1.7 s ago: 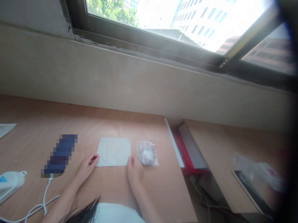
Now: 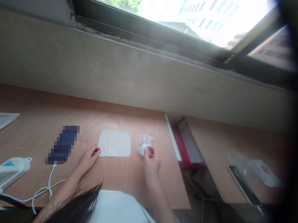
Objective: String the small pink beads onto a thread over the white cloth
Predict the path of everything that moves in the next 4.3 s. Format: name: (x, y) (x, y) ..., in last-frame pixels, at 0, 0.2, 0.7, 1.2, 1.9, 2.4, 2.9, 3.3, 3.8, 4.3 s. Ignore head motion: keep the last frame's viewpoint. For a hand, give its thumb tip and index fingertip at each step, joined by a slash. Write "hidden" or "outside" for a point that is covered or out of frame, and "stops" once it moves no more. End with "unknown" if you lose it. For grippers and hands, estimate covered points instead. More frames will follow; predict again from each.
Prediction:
small clear zip bag: (146, 146) (146, 146) (127, 147) (116, 152) (111, 155) (114, 153) (119, 154) (108, 153) (104, 149) (104, 148)
left hand: (100, 150)/(102, 150) (100, 150)/(102, 150) (104, 150)/(107, 150) (108, 154)/(112, 153) (113, 162)/(107, 166) (113, 157)/(107, 163) unknown
right hand: (145, 149)/(146, 148) (148, 146)/(151, 143) (138, 151)/(136, 149) (125, 153)/(122, 152) (114, 157)/(115, 162) (116, 159)/(115, 158) (121, 153)/(119, 151) (117, 148)/(118, 149) (113, 149)/(113, 151) (113, 148)/(114, 151)

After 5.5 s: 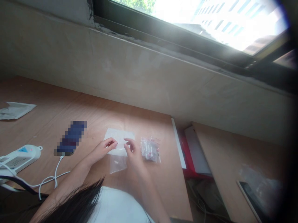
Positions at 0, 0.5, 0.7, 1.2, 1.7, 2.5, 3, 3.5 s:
small clear zip bag: (118, 160) (119, 158) (117, 158) (119, 159) (117, 143) (124, 123) stops
small clear zip bag: (150, 150) (150, 150) (150, 150) (150, 150) (150, 150) (150, 149) (150, 150) (122, 152)
left hand: (117, 143)/(116, 147) (116, 147)/(115, 152) (116, 147)/(114, 152) (118, 148)/(117, 153) (108, 136)/(109, 139) (106, 141)/(106, 143) (106, 140)/(107, 142) (116, 150)/(118, 151)
right hand: (127, 145)/(124, 141) (127, 145)/(126, 148) (124, 147)/(122, 149) (121, 147)/(122, 151) (123, 141)/(123, 144) (155, 150)/(154, 149) (157, 150)/(155, 148) (129, 146)/(125, 147)

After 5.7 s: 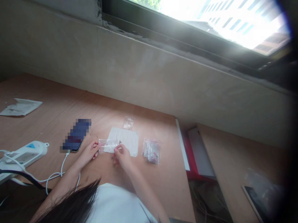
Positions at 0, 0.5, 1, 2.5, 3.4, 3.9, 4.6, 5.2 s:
small clear zip bag: (108, 146) (110, 145) (111, 143) (121, 154) (121, 154) (122, 140) (130, 122) (130, 123)
left hand: (103, 144)/(101, 146) (104, 140)/(102, 143) (109, 137)/(107, 140) (120, 143)/(120, 147) (120, 140)/(120, 145) (114, 134)/(115, 136) (110, 139)/(111, 140) (109, 140)/(110, 140)
right hand: (116, 148)/(117, 149) (116, 147)/(118, 149) (118, 146)/(119, 147) (130, 144)/(128, 147) (127, 143)/(128, 146) (127, 141)/(127, 144) (135, 124)/(134, 124) (156, 149)/(159, 147)

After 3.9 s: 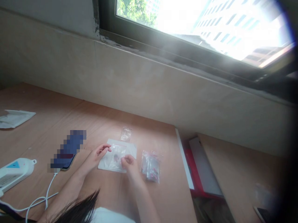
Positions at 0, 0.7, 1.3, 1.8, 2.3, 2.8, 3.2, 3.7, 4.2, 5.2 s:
small clear zip bag: (117, 156) (126, 135) stops
small clear zip bag: (151, 167) (151, 167) (150, 165) (149, 166) (131, 162) (118, 168) (119, 174) (118, 171) (119, 167) (111, 169)
left hand: (108, 149)/(110, 150) (104, 154)/(106, 155) (104, 155)/(105, 155) (103, 155)/(105, 155) (107, 153)/(110, 154) (115, 170)/(110, 173) (121, 177)/(113, 179) (120, 167)/(118, 176) (118, 163)/(112, 171) (106, 165)/(104, 172)
right hand: (122, 157)/(123, 159) (132, 135)/(131, 135) (154, 165)/(158, 162) (154, 170)/(153, 168) (140, 174)/(133, 166) (127, 174)/(121, 173) (124, 171)/(122, 178) (124, 168)/(123, 173) (127, 169)/(128, 174) (118, 169)/(117, 163)

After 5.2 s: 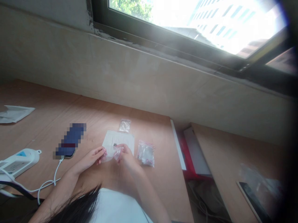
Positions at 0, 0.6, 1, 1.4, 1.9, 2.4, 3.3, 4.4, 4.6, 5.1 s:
small clear zip bag: (112, 154) (104, 150) (104, 146) (107, 146) (108, 148) (109, 148) (110, 149) (110, 149) (110, 149) (113, 145)
small pink beads: (117, 153) (107, 146) (107, 143) (109, 142) (109, 143) (106, 148) hidden hidden hidden (114, 147)
left hand: (108, 149)/(105, 156) (98, 146)/(97, 150) (100, 140)/(98, 143) (105, 137)/(102, 140) (108, 142)/(106, 143) (110, 140)/(107, 142) (113, 142)/(111, 142) (111, 145)/(110, 142) stops
right hand: (118, 153)/(118, 148) (112, 150)/(113, 152) (113, 150)/(115, 152) (114, 150)/(115, 151) (114, 150)/(116, 151) (114, 150)/(116, 151) (115, 149)/(116, 150) (115, 150)/(116, 150) (115, 149)/(116, 150) (120, 145)/(121, 145)

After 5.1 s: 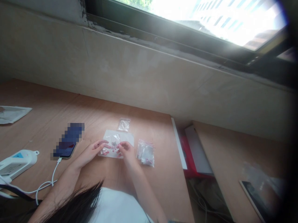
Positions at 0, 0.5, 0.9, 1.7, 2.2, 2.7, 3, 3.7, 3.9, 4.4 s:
small clear zip bag: (112, 145) (115, 151) (116, 152) (115, 159) (116, 144) (125, 125) stops
small clear zip bag: (146, 153) (146, 153) (146, 153) (146, 153) (146, 153) (146, 153) (146, 153) (146, 153) (147, 155) (120, 152)
left hand: (108, 145)/(110, 144) (108, 144)/(112, 144) (113, 145)/(113, 148) (117, 144)/(117, 151) (109, 137)/(110, 140) (105, 143)/(107, 143) (105, 143)/(106, 143) (104, 144)/(105, 143) (104, 143)/(105, 143) (119, 149)/(115, 154)
right hand: (119, 145)/(120, 146) (125, 145)/(122, 142) (123, 146)/(124, 147) (120, 145)/(120, 148) (122, 142)/(121, 144) (129, 122)/(129, 123) (131, 124)/(134, 123) (150, 157)/(148, 156) (152, 157)/(150, 157) (125, 158)/(117, 158)

